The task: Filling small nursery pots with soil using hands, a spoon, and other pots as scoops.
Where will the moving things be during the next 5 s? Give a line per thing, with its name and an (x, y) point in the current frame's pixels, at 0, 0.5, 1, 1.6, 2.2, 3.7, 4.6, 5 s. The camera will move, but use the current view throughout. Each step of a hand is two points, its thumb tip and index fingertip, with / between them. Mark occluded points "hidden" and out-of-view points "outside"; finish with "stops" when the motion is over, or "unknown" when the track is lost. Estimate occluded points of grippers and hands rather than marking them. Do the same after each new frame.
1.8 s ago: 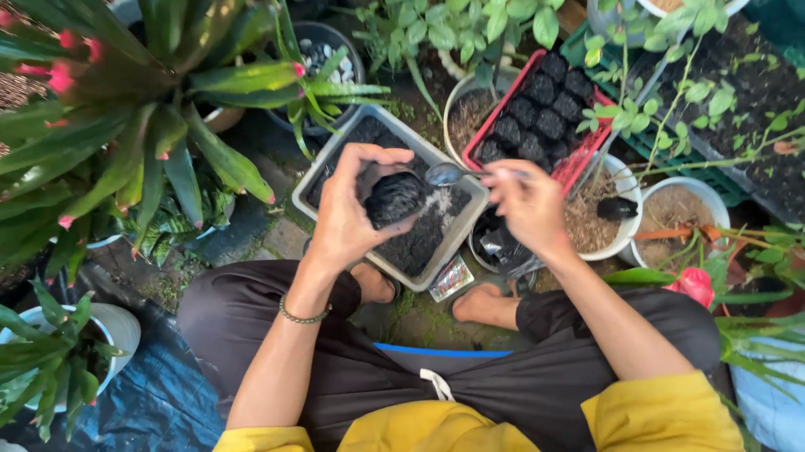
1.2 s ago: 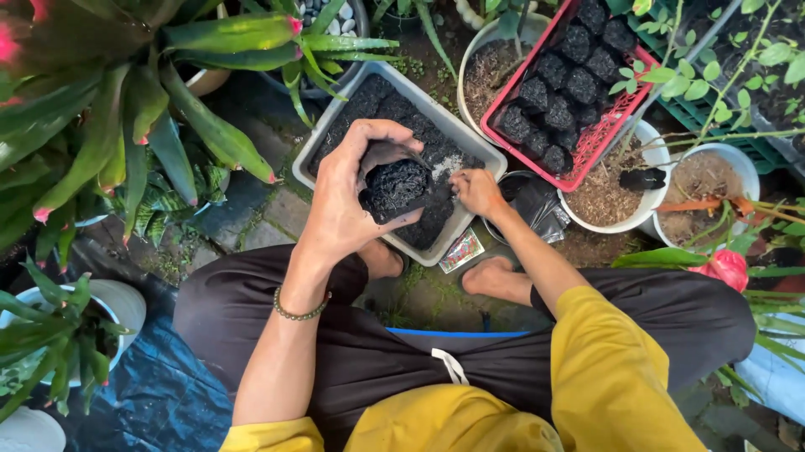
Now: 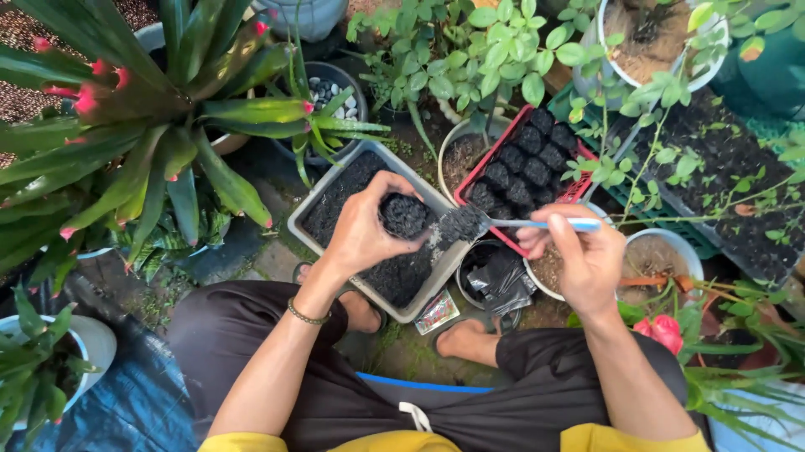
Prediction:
small black nursery pot: (404, 216) (437, 240) (425, 234) stops
metal spoon with light blue handle: (509, 223) (485, 247) (478, 257) (462, 257) (459, 260) (463, 263) (459, 273) (474, 257)
left hand: (425, 240)/(409, 192) (442, 263)/(445, 213) (441, 261)/(437, 210) (435, 262)/(435, 211) (438, 256)/(435, 208) stops
right hand: (555, 216)/(534, 217) (502, 250)/(490, 246) (503, 296)/(491, 285) (490, 307)/(474, 290) (485, 293)/(464, 290) (485, 302)/(471, 294) (483, 313)/(462, 300) (490, 287)/(476, 282)

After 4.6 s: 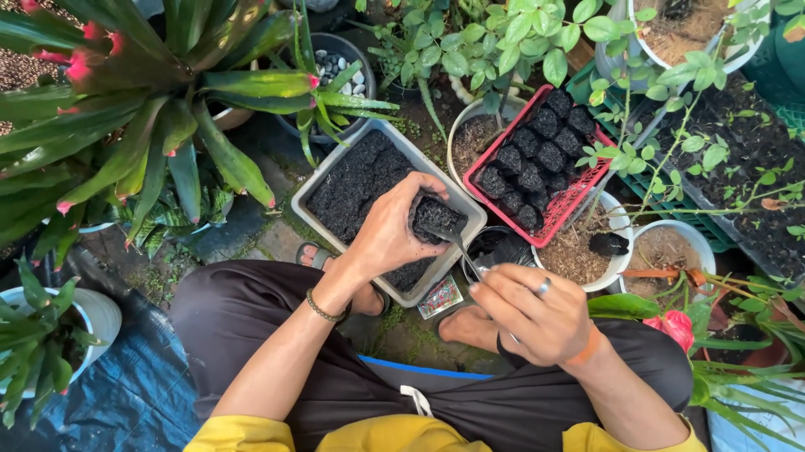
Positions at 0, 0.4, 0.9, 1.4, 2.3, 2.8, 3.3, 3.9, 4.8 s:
small black nursery pot: (435, 220) (437, 218) (427, 206) (444, 208) (458, 244) (453, 242) (442, 253) (451, 255) (436, 250)
metal spoon with light blue handle: (470, 261) (487, 244) (481, 218) (450, 263) hidden hidden hidden hidden hidden
left hand: (448, 245)/(443, 188) (446, 241)/(448, 185) (452, 217)/(448, 177) (469, 222)/(470, 183) (396, 234)/(402, 202) (437, 182)/(471, 208) (431, 187)/(460, 213) (418, 183)/(454, 222) (421, 188)/(461, 228)
right hand: (495, 303)/(473, 289) (502, 276)/(488, 270) (521, 198)/(487, 199) (428, 239)/(449, 190) (432, 259)/(448, 206) (433, 254)/(455, 207) (423, 266)/(435, 220) (422, 267)/(441, 216) (418, 271)/(432, 216)

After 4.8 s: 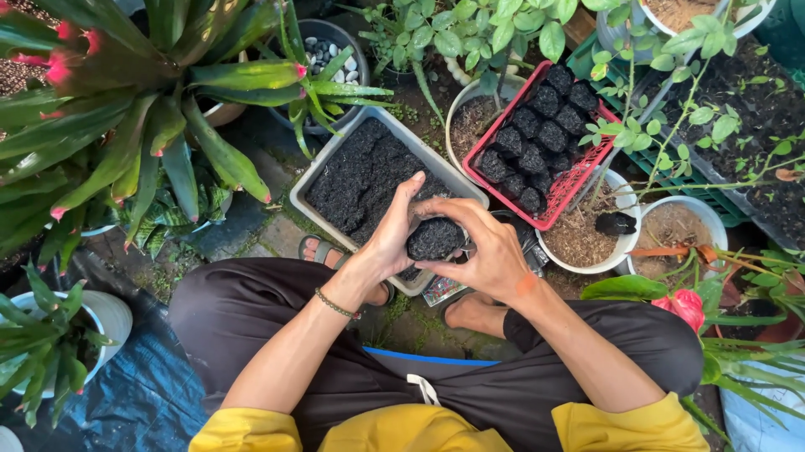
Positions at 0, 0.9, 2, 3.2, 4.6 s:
small black nursery pot: (435, 239) (476, 203) (383, 175) (384, 157) (447, 198)
metal spoon with light blue handle: hidden hidden (437, 203) (478, 183) (492, 218)
left hand: (418, 175)/(461, 215) (455, 248)/(457, 169) (407, 198)/(386, 140) (413, 184)/(387, 124) (451, 220)/(452, 170)
right hand: (418, 261)/(429, 204) (448, 219)/(478, 179) (434, 183)/(432, 188) (493, 170)/(475, 177) (502, 239)/(493, 231)

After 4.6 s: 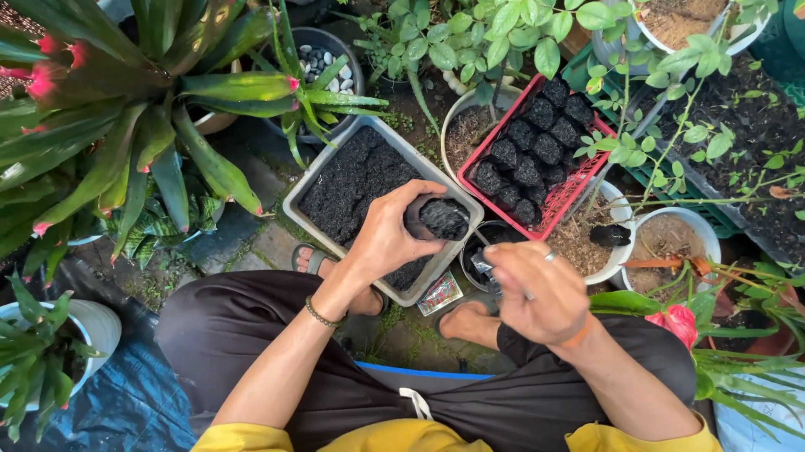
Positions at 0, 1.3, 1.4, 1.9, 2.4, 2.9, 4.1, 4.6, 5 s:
metal spoon with light blue handle: (483, 245) (461, 264) (461, 259) (459, 259) (476, 244) (470, 248) (475, 249) (465, 246) (464, 270)
left hand: (442, 241)/(444, 190) (443, 246)/(438, 192) (443, 246)/(440, 193) (439, 247)/(436, 192) (444, 242)/(445, 180) (444, 245)/(430, 193) (440, 241)/(433, 183) (438, 239)/(435, 179) (438, 241)/(425, 190)
right hand: (493, 267)/(483, 258) (481, 328)/(473, 298) (479, 315)/(472, 290) (482, 323)/(471, 292) (491, 293)/(484, 280) (494, 295)/(481, 281) (495, 295)/(484, 283) (481, 293)/(472, 281) (465, 310)/(469, 295)

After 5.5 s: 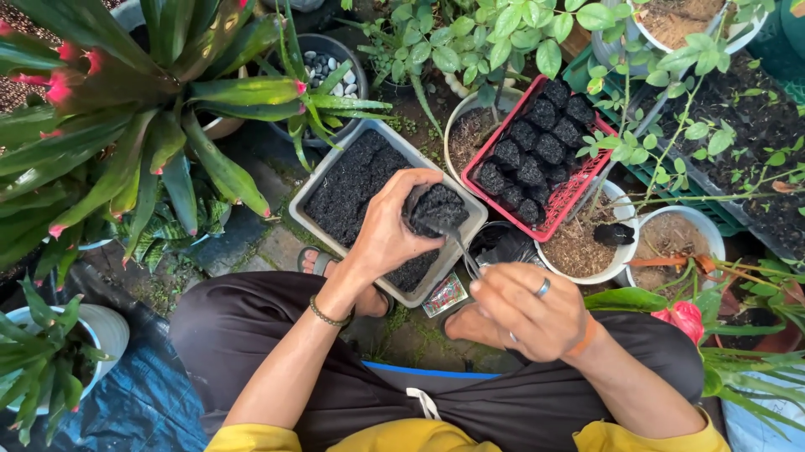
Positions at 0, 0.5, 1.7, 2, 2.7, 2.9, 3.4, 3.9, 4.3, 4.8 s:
small black nursery pot: (434, 210) (433, 213) (394, 203) (392, 207) (380, 192) (386, 195) (433, 211) (426, 213) (424, 212) (417, 210)
metal spoon with light blue handle: (467, 256) (463, 260) (455, 205) (446, 215) (448, 215) (485, 200) (483, 221) (467, 245) (449, 252) (503, 246)
left hand: (446, 236)/(442, 180) (442, 238)/(429, 187) (423, 218)/(402, 168) (423, 219)/(402, 166) (412, 200)/(390, 152) (417, 207)/(394, 157) (445, 232)/(434, 182) (441, 232)/(434, 182) (440, 235)/(432, 183) (436, 227)/(427, 176)
right hand: (486, 302)/(471, 285) (488, 312)/(470, 297) (465, 199)/(457, 196) (436, 225)/(434, 228) (454, 211)/(442, 215) (510, 188)/(493, 189) (521, 223)/(503, 224) (489, 293)/(478, 282) (462, 298)/(451, 286) (526, 288)/(517, 282)

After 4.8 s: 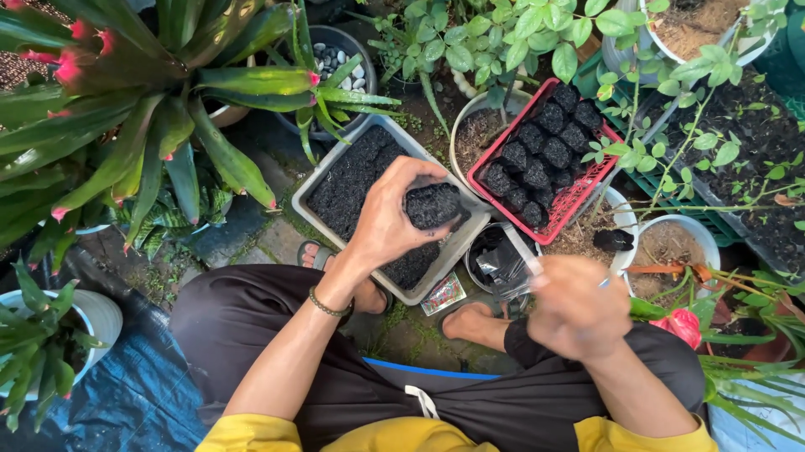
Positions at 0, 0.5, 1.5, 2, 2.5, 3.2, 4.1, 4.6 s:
small black nursery pot: (433, 206) (413, 197) (466, 237) (461, 236) (461, 249) (447, 253) (452, 244) (534, 206)
left hand: (450, 224)/(445, 173) (439, 210)/(428, 162) (496, 255)/(499, 211) (474, 212)/(487, 203) (448, 184)/(470, 219) (422, 189)/(463, 226) (428, 182)/(459, 210) (434, 231)/(432, 211)
right hand: (540, 288)/(531, 281) (431, 273)/(432, 273) (451, 264)/(478, 213) (448, 252)/(465, 208) (450, 269)/(461, 223) (419, 275)/(442, 222) (441, 264)/(455, 218) (518, 215)/(546, 189)

